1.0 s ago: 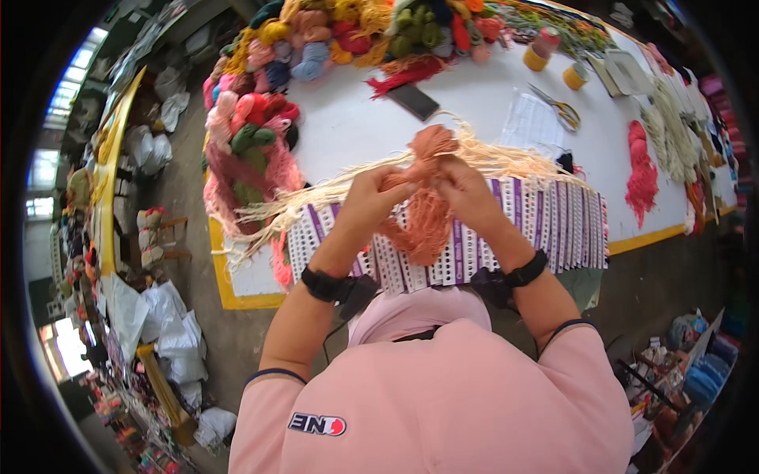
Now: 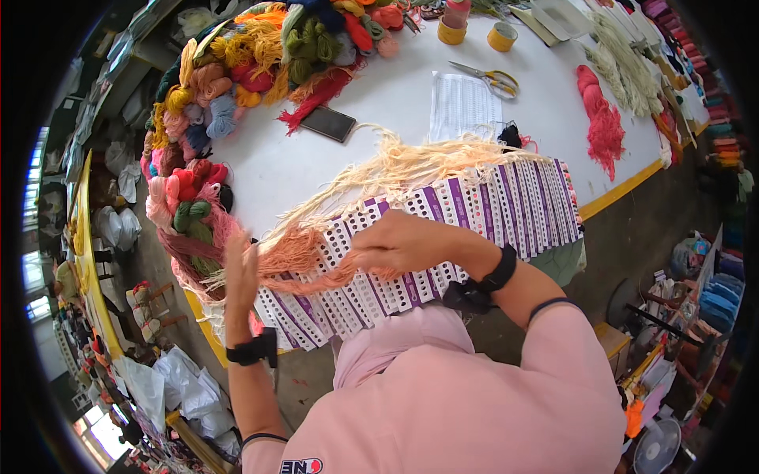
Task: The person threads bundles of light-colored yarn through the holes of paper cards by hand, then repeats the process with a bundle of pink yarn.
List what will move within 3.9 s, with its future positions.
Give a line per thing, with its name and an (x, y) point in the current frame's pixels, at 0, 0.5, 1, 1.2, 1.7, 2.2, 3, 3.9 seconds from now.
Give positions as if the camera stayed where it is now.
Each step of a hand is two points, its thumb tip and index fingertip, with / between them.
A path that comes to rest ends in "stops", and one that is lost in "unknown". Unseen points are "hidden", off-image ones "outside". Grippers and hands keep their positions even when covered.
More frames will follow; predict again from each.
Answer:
salmon-pink yarn bundle: (296, 263) (232, 257) (159, 327) (145, 344) (214, 300) (222, 297) (231, 298) hidden
bunch of white and purple punched cards with cream yarn: (302, 306) (302, 306) (302, 306) (302, 306) (289, 301) (304, 300) (302, 290) (302, 290)
left hand: (259, 259)/(253, 242) (102, 338)/(96, 313) unknown
right hand: (360, 257)/(364, 260) (384, 216)/(393, 230) (354, 235)/(359, 238) (302, 275)/(304, 274) (244, 256)/(242, 256) (257, 268)/(259, 262) (245, 297)/(250, 297) (247, 288)/(251, 293)

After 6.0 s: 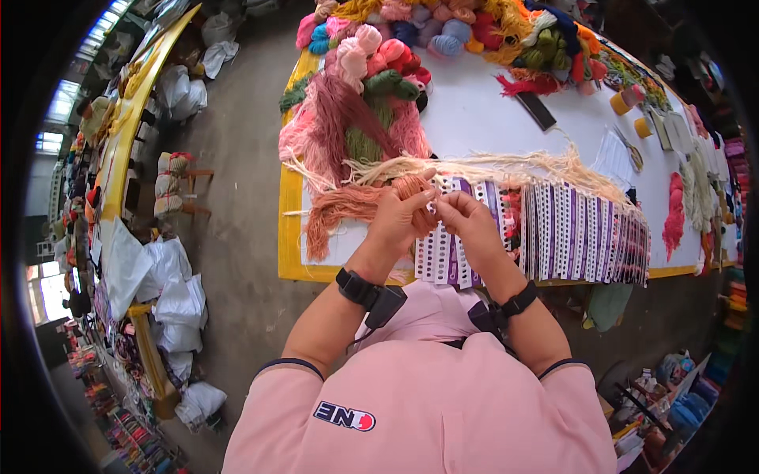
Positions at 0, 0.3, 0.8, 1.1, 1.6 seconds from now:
salmon-pink yarn bundle: (362, 204) (376, 207) (396, 200) (395, 199) (378, 206)
left hand: (432, 191)/(434, 171) (435, 214)/(439, 189) (438, 207)/(436, 189) (438, 211)/(441, 191) (434, 214)/(435, 191)

